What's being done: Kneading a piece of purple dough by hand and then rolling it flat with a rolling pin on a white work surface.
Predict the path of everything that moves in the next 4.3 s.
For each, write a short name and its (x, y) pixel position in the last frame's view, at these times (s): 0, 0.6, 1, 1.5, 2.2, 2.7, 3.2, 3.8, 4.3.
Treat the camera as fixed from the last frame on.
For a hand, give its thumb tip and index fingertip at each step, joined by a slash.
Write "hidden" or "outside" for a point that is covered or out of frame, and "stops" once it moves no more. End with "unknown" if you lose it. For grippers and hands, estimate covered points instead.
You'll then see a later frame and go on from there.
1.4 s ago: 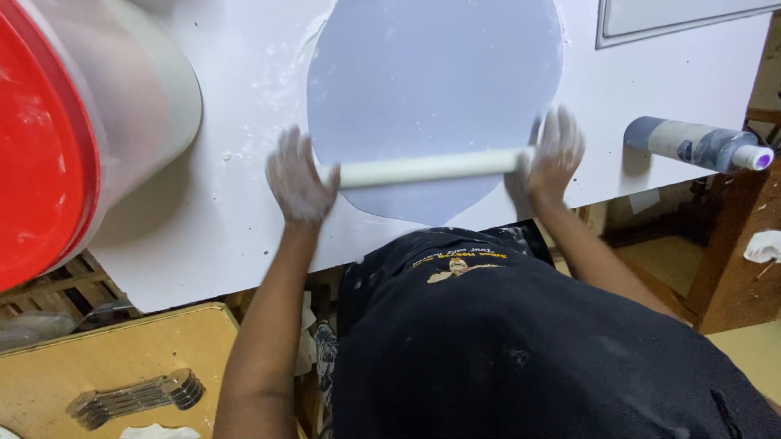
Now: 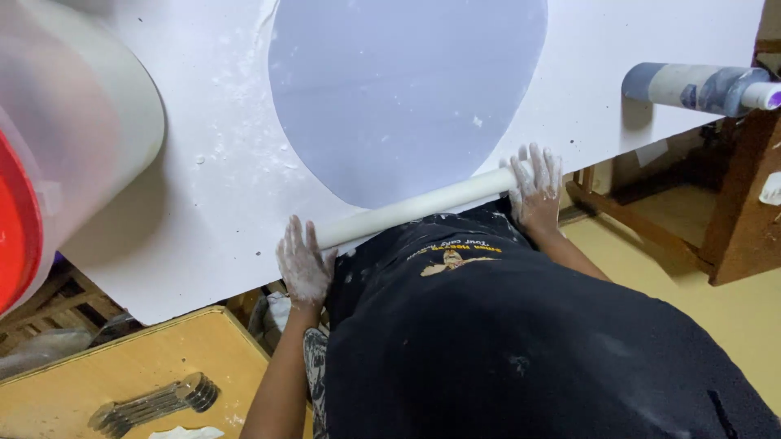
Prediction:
white rolling pin: (415, 209) (404, 150) (403, 21) (416, 139) (243, 124) (215, 118) stops
purple dough sheet: (406, 76) (406, 76) (406, 76) (406, 76) (406, 76) (409, 58) (402, 66) (423, 2) (395, 29)
left hand: (335, 247)/(307, 215) (321, 176)/(286, 144) outside (327, 178)/(299, 147) (301, 246)/(285, 253) (294, 98)/(259, 92) (300, 132)/(324, 118) outside (324, 135)/(328, 144)
right hand: (514, 183)/(515, 155) (501, 140)/(509, 101) outside (533, 112)/(543, 75) (567, 36)/(543, 38) (539, 52)/(513, 39) (531, 81)/(509, 70) (484, 76)/(465, 62) (462, 109)/(450, 91)

